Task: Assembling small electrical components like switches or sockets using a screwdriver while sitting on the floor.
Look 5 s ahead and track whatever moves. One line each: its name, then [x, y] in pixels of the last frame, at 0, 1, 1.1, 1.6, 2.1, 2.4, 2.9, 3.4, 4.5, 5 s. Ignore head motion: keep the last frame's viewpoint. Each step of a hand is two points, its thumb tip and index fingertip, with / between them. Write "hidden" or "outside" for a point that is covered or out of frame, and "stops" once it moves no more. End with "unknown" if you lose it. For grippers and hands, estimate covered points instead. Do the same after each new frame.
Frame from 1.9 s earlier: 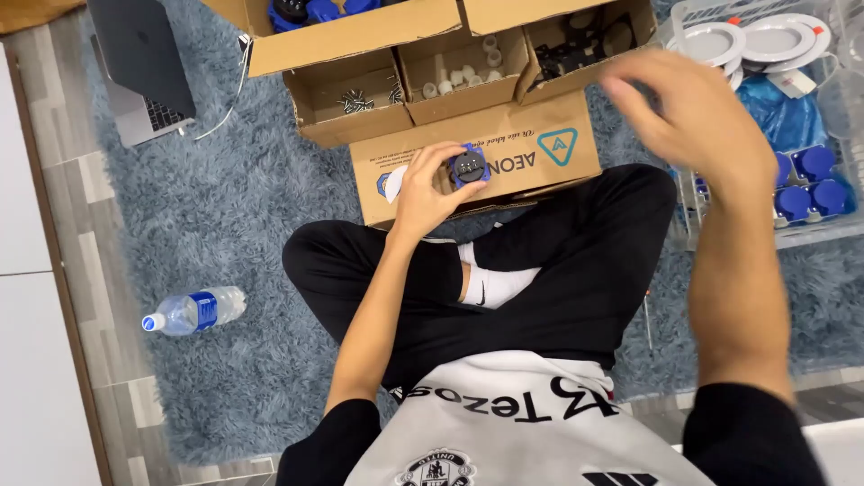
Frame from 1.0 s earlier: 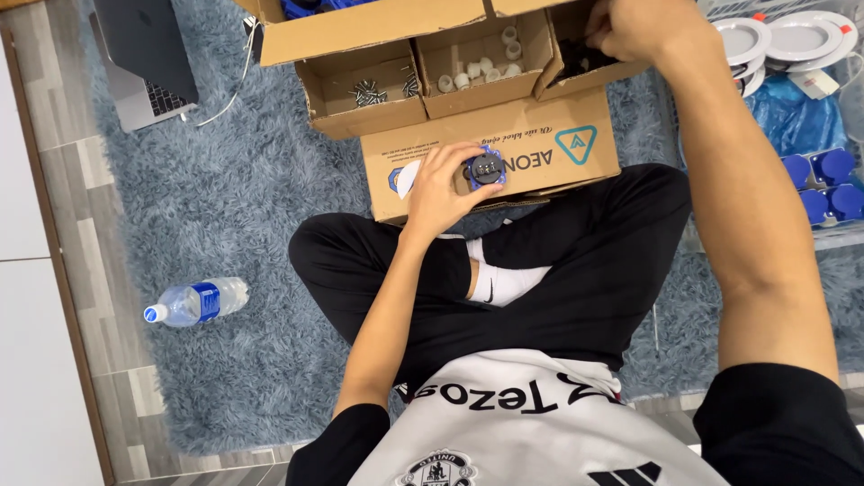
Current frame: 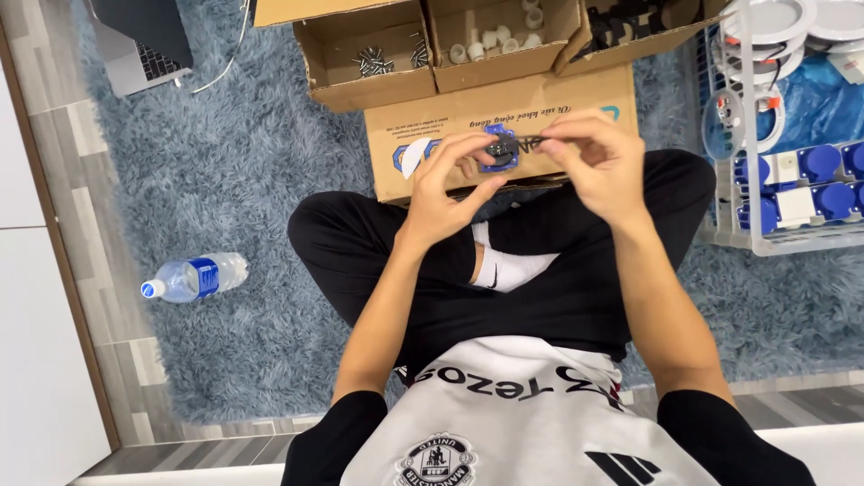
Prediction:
blue socket cover with black core: [499, 149] [497, 146] [497, 145] [497, 147] [498, 147] [497, 149] [497, 150] [496, 150] [475, 196] [449, 214]
black rubber gasket: [528, 140] [497, 141] [497, 140] [497, 141] [498, 143] [497, 145] [497, 146] [496, 149] [478, 199] [450, 214]
left hand: [505, 178]/[494, 140] [483, 159]/[492, 157] [482, 159]/[491, 158] [482, 158]/[489, 157] [485, 154]/[491, 155] [485, 160]/[488, 160] [482, 166]/[486, 168] [501, 176]/[491, 126] [493, 217]/[461, 169] [472, 231]/[436, 191]
right hand: [543, 140]/[544, 130] [518, 150]/[515, 149] [518, 152]/[514, 150] [514, 151]/[511, 151] [513, 151]/[511, 148] [514, 156]/[512, 155] [516, 166]/[511, 160] [519, 167]/[512, 162] [624, 22]/[630, 27] unknown

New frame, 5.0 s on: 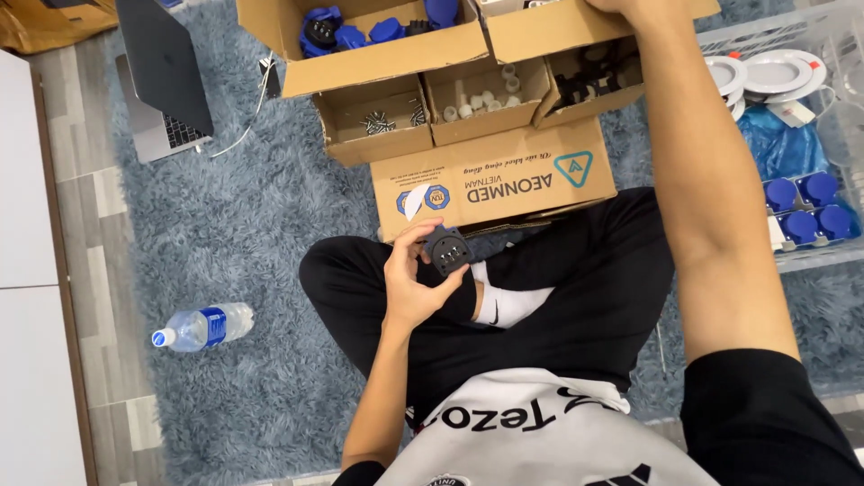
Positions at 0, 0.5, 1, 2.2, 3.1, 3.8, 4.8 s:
blue socket cover with black core: [445, 250] [432, 248] [425, 229] [480, 214] [475, 240] [444, 229] [434, 227]
black rubber gasket: [447, 250] [434, 248] [428, 227] hidden hidden hidden hidden
white socket housing: hidden hidden [491, 186] [478, 198] [470, 213] [446, 206] [447, 207]
left hand: [467, 264]/[433, 229] [454, 265]/[415, 227] [444, 248]/[410, 200] [492, 238]/[479, 182] [486, 252]/[460, 197] [444, 232]/[432, 199] [431, 229]/[429, 202]

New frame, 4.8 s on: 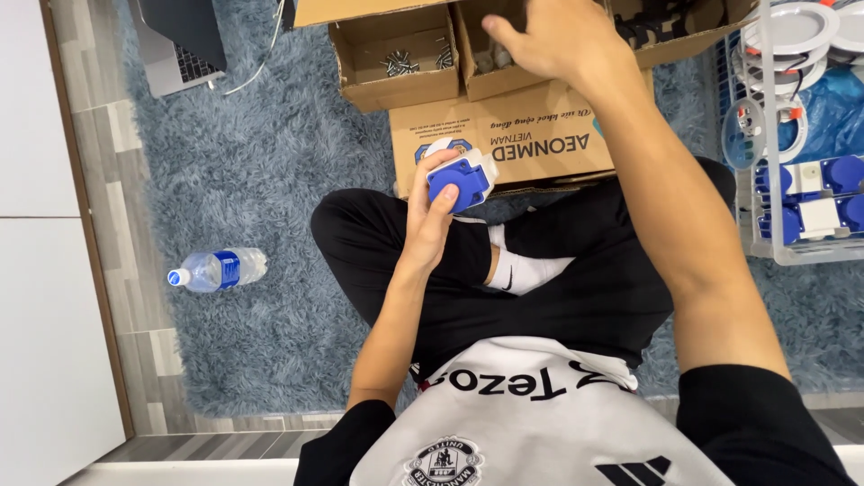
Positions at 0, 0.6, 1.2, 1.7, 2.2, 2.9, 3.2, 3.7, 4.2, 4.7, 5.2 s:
blue socket cover with black core: [458, 185] [469, 191] [483, 209] [493, 218] [526, 223] [514, 171] [511, 140] [506, 138] stops
white socket housing: [474, 163] [486, 171] [488, 182] [495, 190] [520, 194] [504, 154] [493, 140] [493, 142] [499, 151] stops
white cable gland: hidden [536, 181] [524, 196] [530, 202] hidden hidden hidden hidden hidden hidden hidden
orange-handled screwdriver: [678, 323] [678, 323] [678, 323] [678, 323] [678, 323] [678, 323] [678, 323] [691, 320] [795, 272] [539, 101] [437, 34]
left hand: [454, 187]/[454, 157] [461, 190]/[461, 156] [482, 211]/[478, 166] [498, 227]/[489, 172] [537, 240]/[515, 170] [523, 180]/[507, 142] [514, 136]/[500, 120] [506, 133]/[498, 120] [486, 194]/[472, 166] [539, 417]/[567, 394] [534, 420]/[572, 411]
right hand: [490, 23]/[537, 47] [540, 184]/[538, 166] [522, 206]/[523, 188] [528, 210]/[530, 197] [558, 176]/[542, 198] [652, 195]/[643, 214] [701, 269]/[705, 280] [681, 292]/[685, 282] [797, 263]/[798, 260] [568, 97]/[646, 63] [444, 41]/[454, 5]

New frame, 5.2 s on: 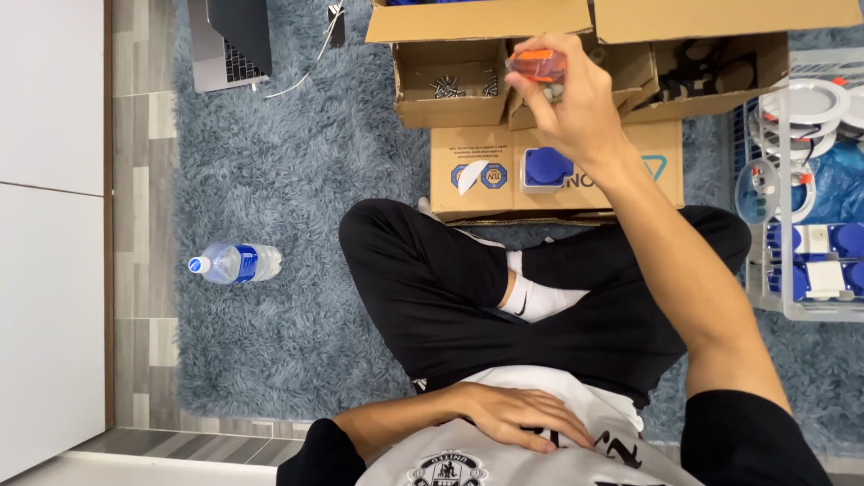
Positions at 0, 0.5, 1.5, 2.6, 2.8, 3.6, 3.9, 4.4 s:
orange-handled screwdriver: [532, 66] [539, 69] [636, 239] [639, 246] [634, 244] [843, 214] [800, 182] [736, 161]
small metal screw: hidden hidden [480, 210] [493, 231] [490, 233] [583, 203] [588, 195] [590, 191]
left hand: [550, 450]/[588, 445] [552, 451]/[589, 445] [483, 221]/[481, 195] [489, 235]/[483, 229] [487, 236]/[481, 233] [545, 203]/[551, 157] [540, 199]/[547, 158] [553, 206]/[554, 163]
right hand: [512, 75]/[529, 44] [515, 77]/[531, 49] [651, 236]/[670, 218] [661, 244]/[670, 226] [648, 244]/[663, 226] [750, 147]/outside [696, 130]/[798, 59] [649, 123]/[718, 51]

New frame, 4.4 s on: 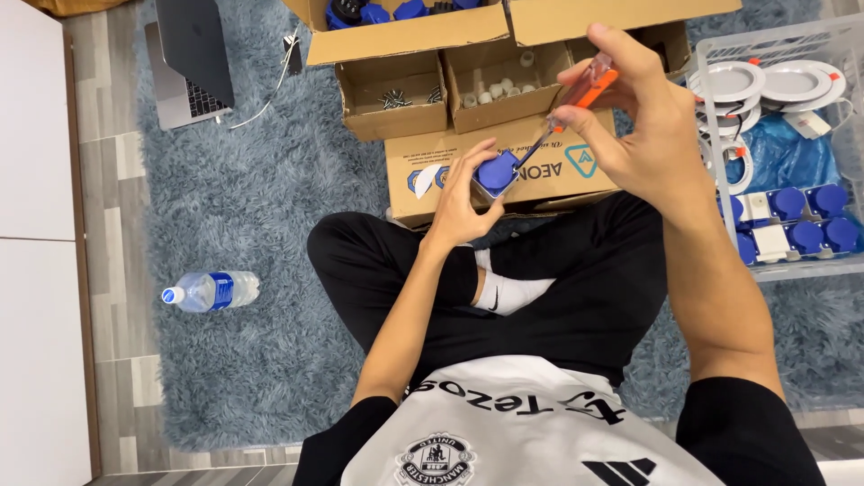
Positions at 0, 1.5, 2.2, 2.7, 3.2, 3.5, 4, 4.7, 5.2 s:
orange-handled screwdriver: [566, 112] [550, 96] [555, 102] [554, 102] [549, 105] [550, 101] [550, 102] [550, 106] [551, 109]
right hand: [559, 105]/[594, 33] [540, 108]/[546, 30] [565, 106]/[549, 33] [520, 104]/[543, 44] [559, 112]/[544, 37] [524, 101]/[542, 43] [554, 113]/[539, 38] [544, 113]/[537, 46] [524, 119]/[540, 59]

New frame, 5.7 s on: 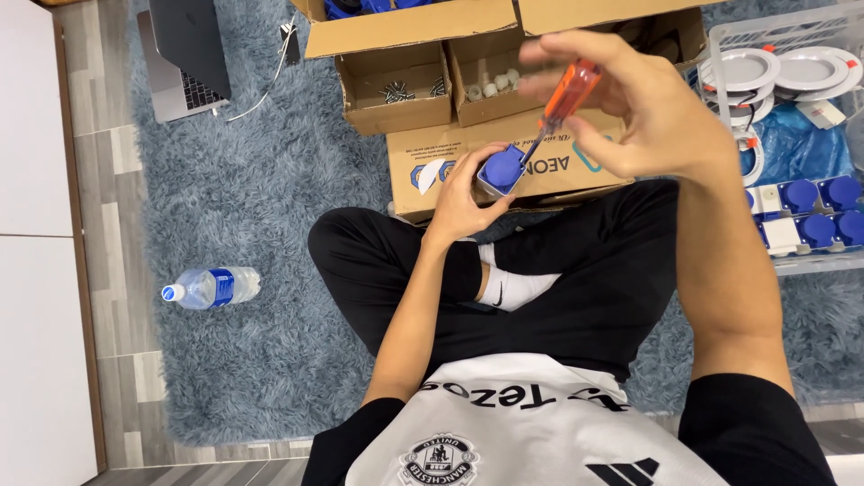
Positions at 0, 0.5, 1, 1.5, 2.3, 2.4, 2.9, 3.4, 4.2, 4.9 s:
orange-handled screwdriver: [559, 108] [556, 106] [555, 102] [565, 106] [461, 74] [461, 76] [505, 90] [590, 174] [589, 200] [587, 200]
small metal screw: hidden hidden hidden hidden hidden hidden [397, 71] [454, 143] [448, 180] [444, 191]
left hand: [514, 195]/[504, 148] [514, 195]/[505, 149] [515, 195]/[504, 149] [516, 197]/[502, 149] [518, 192]/[496, 146] [518, 191]/[496, 146] [516, 190]/[493, 145] [447, 175]/[424, 147] [439, 189]/[436, 186] [443, 199]/[438, 196]
right hand: [565, 117]/[542, 46] [526, 104]/[546, 49] [544, 123]/[553, 52] [558, 95]/[597, 40] [460, 81]/[463, 58] [460, 83]/[463, 60] [537, 96]/[557, 79] [641, 188]/[671, 178] [647, 209]/[668, 196] [651, 207]/[666, 196]

